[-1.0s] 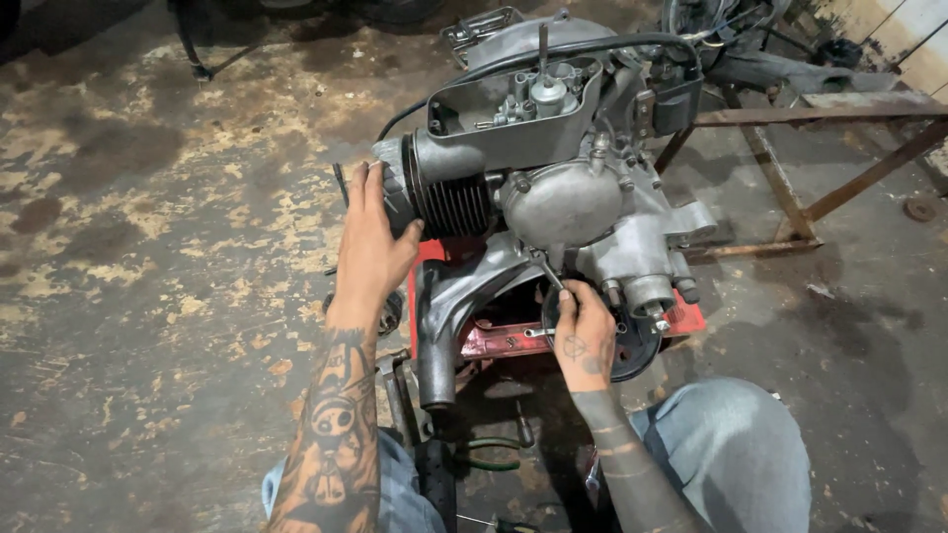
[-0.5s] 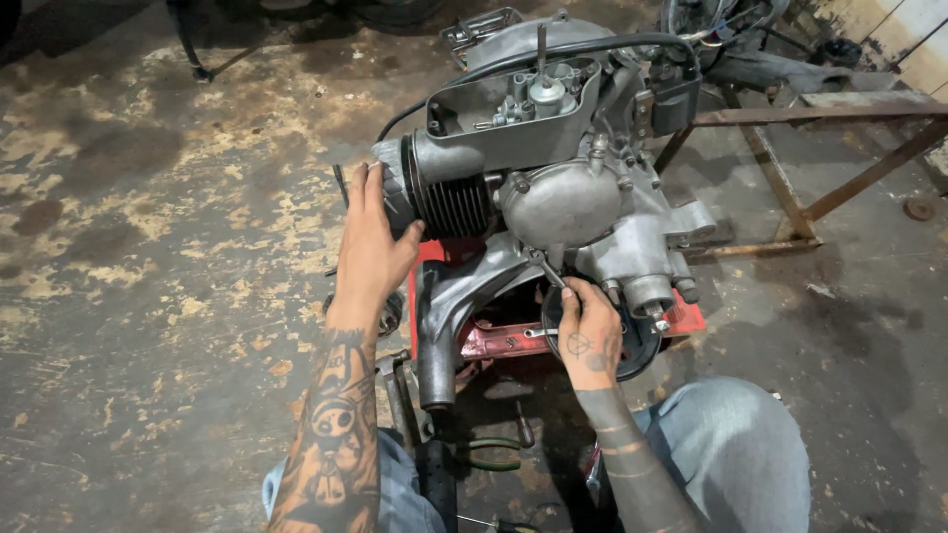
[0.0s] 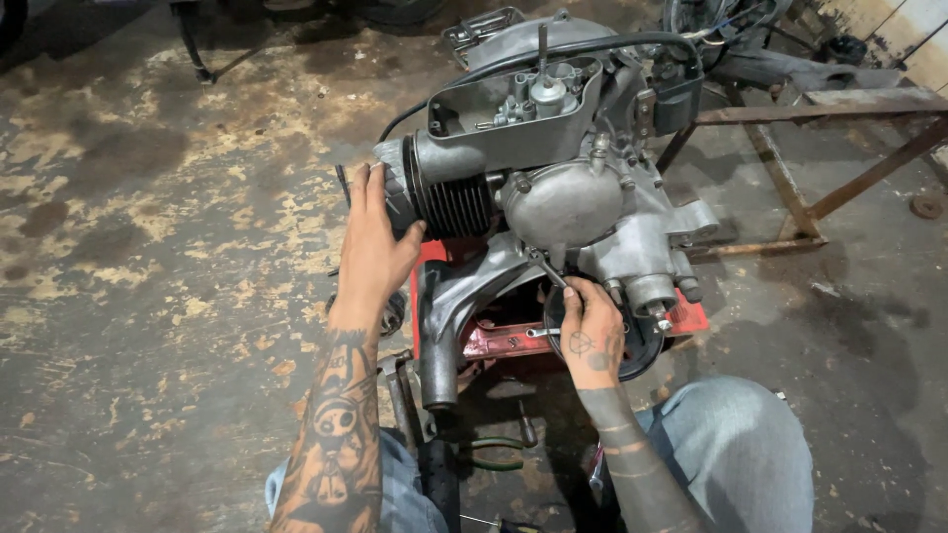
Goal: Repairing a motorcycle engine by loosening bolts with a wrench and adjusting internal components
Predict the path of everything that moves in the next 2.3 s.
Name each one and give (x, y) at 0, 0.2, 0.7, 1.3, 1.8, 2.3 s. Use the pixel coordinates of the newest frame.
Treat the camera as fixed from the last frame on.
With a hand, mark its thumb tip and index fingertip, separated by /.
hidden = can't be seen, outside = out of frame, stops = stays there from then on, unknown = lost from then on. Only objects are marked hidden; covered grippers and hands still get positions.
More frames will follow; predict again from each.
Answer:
metal wrench: (554, 275) (555, 275) (550, 277) (505, 293) (550, 282) (555, 277)
right hand: (572, 292)/(563, 284) (574, 292)/(565, 283) (564, 296)/(556, 290) (507, 295)/(503, 293) (562, 300)/(555, 295) (567, 296)/(559, 289)

